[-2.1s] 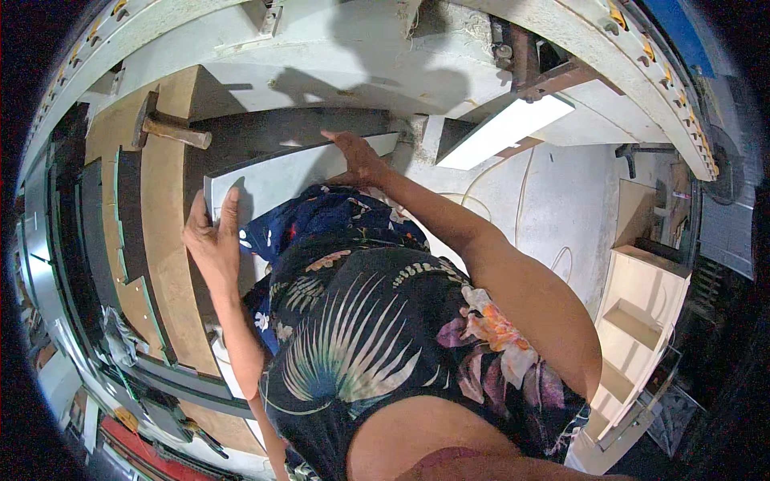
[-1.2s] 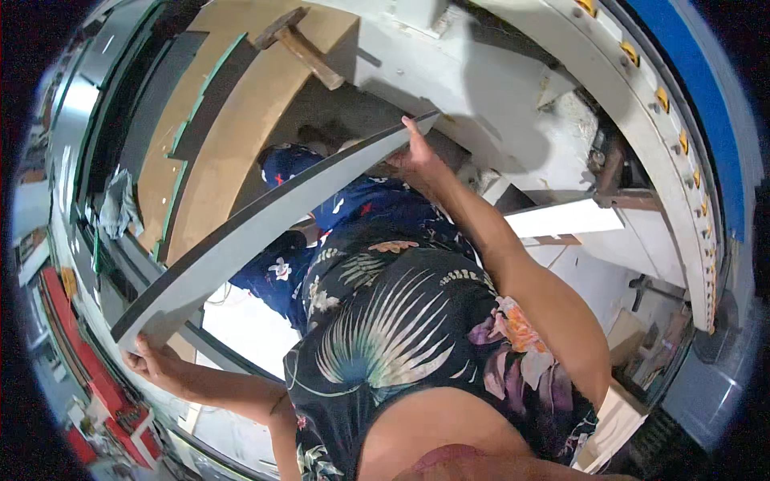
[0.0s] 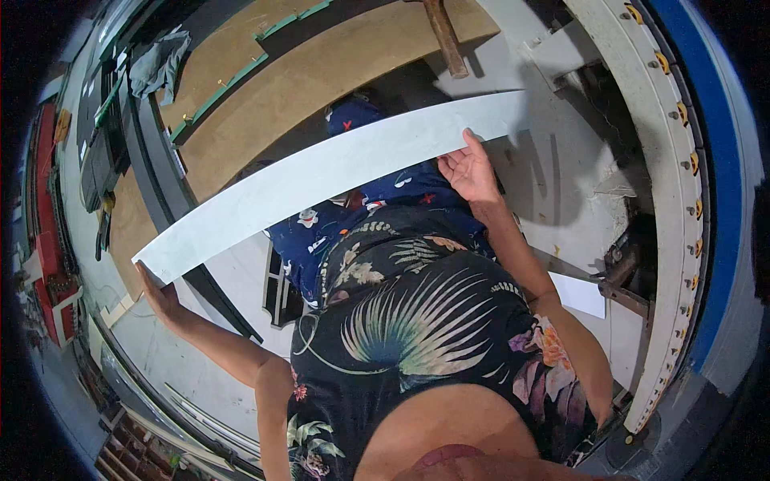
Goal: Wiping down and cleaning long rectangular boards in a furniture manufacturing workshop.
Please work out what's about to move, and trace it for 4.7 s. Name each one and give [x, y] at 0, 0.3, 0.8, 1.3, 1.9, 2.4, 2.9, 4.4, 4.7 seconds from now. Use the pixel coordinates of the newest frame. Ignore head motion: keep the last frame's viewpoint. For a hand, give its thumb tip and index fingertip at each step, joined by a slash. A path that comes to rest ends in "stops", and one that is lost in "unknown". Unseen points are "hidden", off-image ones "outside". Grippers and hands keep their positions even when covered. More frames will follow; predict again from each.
long white board with dark edge: [331, 166] [334, 181] [332, 194] [316, 193] [286, 162] [382, 72] [500, 185] [639, 347] [644, 339]
left hand: [136, 267]/[144, 253] [136, 295]/[138, 271] [148, 314]/[158, 291] [146, 306]/[155, 280] [90, 245]/[88, 231] unknown
right hand: [468, 130]/[448, 134] [487, 125]/[443, 129] [477, 123]/[445, 135] [483, 121]/[451, 135] [486, 126]/[458, 131] [502, 184]/[484, 176] [534, 214]/[543, 197] [591, 328]/[586, 313] [601, 315]/[596, 303]

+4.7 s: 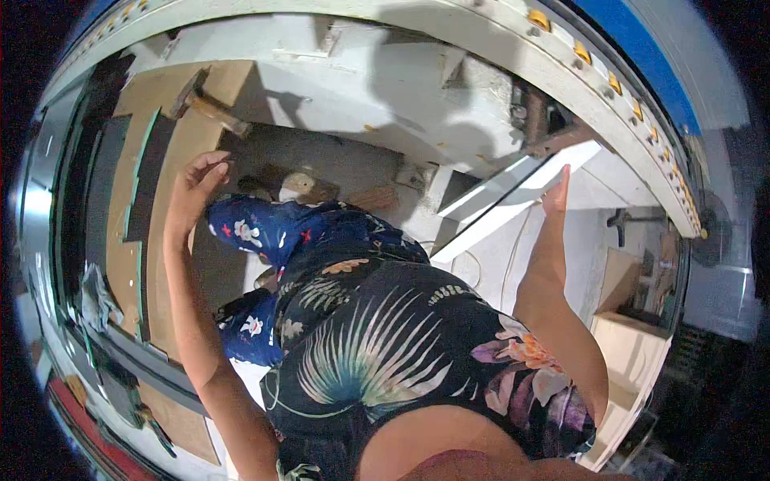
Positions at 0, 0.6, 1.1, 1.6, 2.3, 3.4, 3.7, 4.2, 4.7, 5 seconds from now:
long white board with dark edge: [517, 202] [531, 145] stops
notched gray board with green edges: [138, 234] [138, 234] [138, 234] [138, 234] [147, 229] [152, 217] [157, 222] [145, 222] stops
handful of small screws: hidden hidden hidden hidden hidden hidden hidden [145, 296] [157, 348] [157, 330]
left hand: [225, 163]/[230, 155] [146, 237]/[150, 219] [154, 278]/[154, 270] [142, 248]/[128, 248] [136, 222]/[136, 221] [150, 201]/[147, 203] [137, 215]/[137, 213] [141, 301]/[142, 296] [154, 358]/[153, 352] [153, 333]/[152, 330]
right hand: [571, 172]/[560, 166] [514, 184]/[507, 191] [345, 160]/[344, 159] [292, 201]/[288, 196] [219, 199]/[215, 196] [157, 191]/[143, 190] [161, 196]/[149, 194] [144, 202]/[136, 190] [134, 233]/[125, 225] [134, 233]/[128, 226]

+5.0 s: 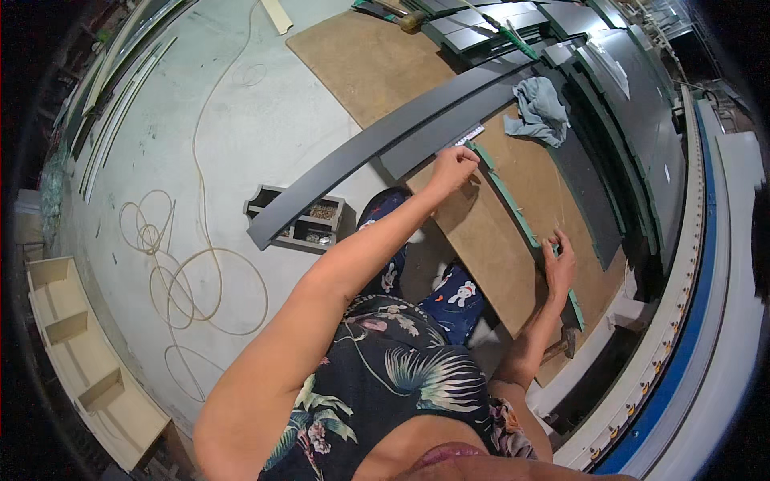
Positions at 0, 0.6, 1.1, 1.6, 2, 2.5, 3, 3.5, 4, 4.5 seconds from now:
notched gray board with green edges: [538, 248] [537, 248] [534, 244] [527, 246] [531, 240] [532, 243] [544, 262] [551, 261] [542, 256] [540, 252]
handful of small screws: [472, 168] hidden hidden hidden hidden [517, 220] [536, 216] hidden hidden hidden
left hand: [474, 163]/[476, 161] [499, 174]/[496, 171] [518, 205]/[514, 205] [512, 198]/[504, 194] [522, 218]/[521, 218] [523, 227]/[522, 221] [542, 210]/[545, 217] [568, 243]/[570, 244] [574, 296]/[574, 289] [576, 292]/[568, 285]
right hand: [547, 242]/[555, 234] [551, 253]/[552, 247] [545, 250]/[547, 244] [531, 250]/[537, 244] [539, 242]/[551, 237] [538, 241]/[545, 234] [546, 262]/[557, 254] [575, 280]/[581, 270] [581, 319]/[581, 312] [580, 310]/[574, 310]

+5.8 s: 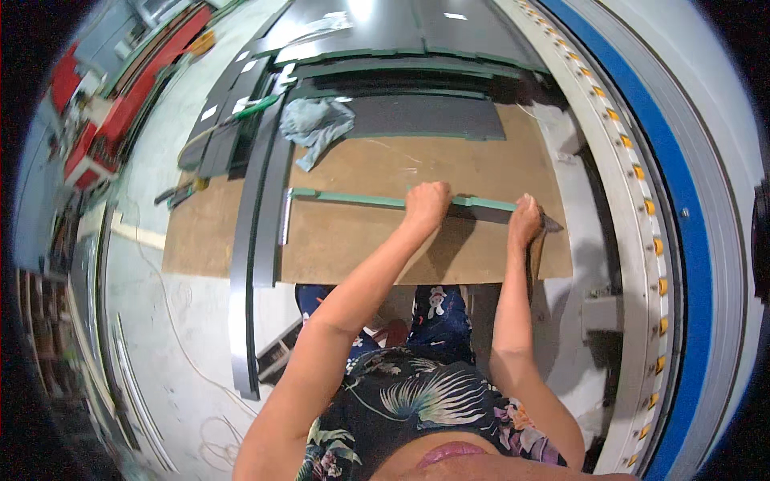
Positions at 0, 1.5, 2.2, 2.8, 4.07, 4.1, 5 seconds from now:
notched gray board with green edges: [411, 204] [400, 224] stops
light blue cloth: [315, 126] [315, 126] [315, 126] [315, 126] [320, 122] [324, 123] [519, 259]
handful of small screws: hidden [389, 277] [320, 340] hidden hidden hidden hidden
left hand: [446, 195]/[442, 197] [387, 266]/[396, 268] [316, 325]/[321, 320] [280, 372]/[281, 369] [318, 139]/[317, 123] [317, 137]/[316, 122] [354, 213]/[357, 186]
right hand: [525, 197]/[524, 197] [522, 230]/[518, 229] [322, 345]/[310, 337] [329, 349]/[323, 344] [397, 309]/[395, 303] [398, 308]/[396, 303] [511, 258]/[515, 246]

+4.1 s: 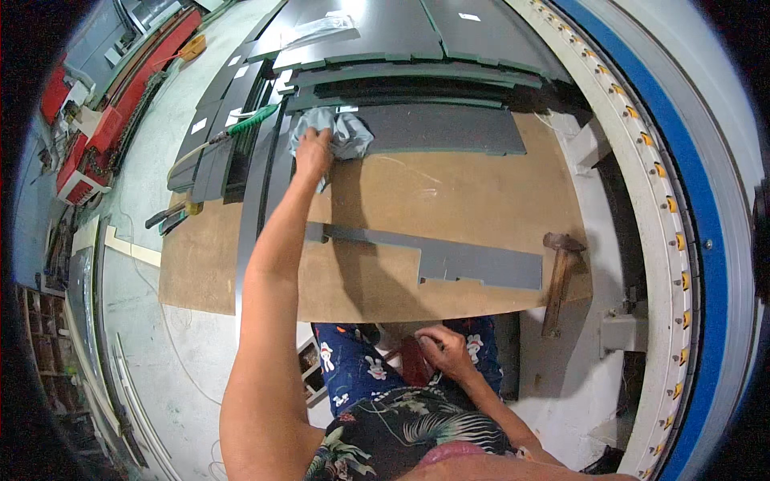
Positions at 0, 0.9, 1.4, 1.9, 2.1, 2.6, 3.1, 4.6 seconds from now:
notched gray board with green edges: [427, 253] [427, 253] [435, 258] [405, 292] [403, 291] [394, 295] [405, 303] [439, 237]
light blue cloth: [332, 135] [550, 285] [533, 275] [475, 248] [461, 250] [504, 244] [480, 223] [520, 286]
left hand: [324, 150]/[323, 133] [373, 240]/[377, 211] [332, 254]/[325, 238] [293, 322]/[283, 308] [292, 320]/[281, 306] [303, 345]/[295, 354] [318, 364]/[324, 394] [370, 285]/[369, 271]
right hand: [424, 340]/[421, 334] [543, 287]/[544, 272] [507, 289]/[528, 274] [483, 268]/[483, 259] [466, 285]/[472, 263] [482, 288]/[510, 259] [485, 248]/[484, 231] [513, 300]/[528, 286]

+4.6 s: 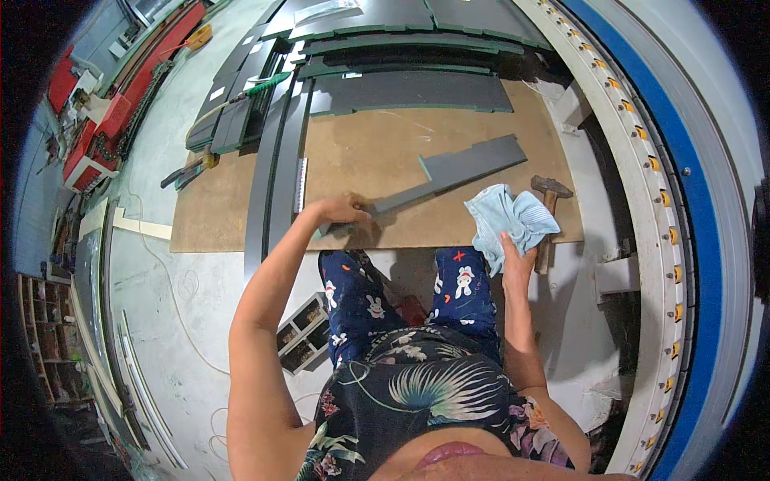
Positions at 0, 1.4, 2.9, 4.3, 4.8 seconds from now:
long white board with dark edge: hidden hidden [516, 464] [563, 250] [471, 196]
notched gray board with green edges: [433, 178] [420, 188] [429, 164] stops
light blue cloth: [510, 222] [442, 190] [490, 208] stops
left hand: [370, 219]/[369, 211] [367, 204]/[364, 189] [415, 200]/[409, 177] [437, 243]/[439, 210] [429, 295]/[428, 259]
right hand: [504, 231]/[518, 223] [448, 212]/[457, 196] [526, 416]/[525, 418] [522, 306]/[578, 260] unknown

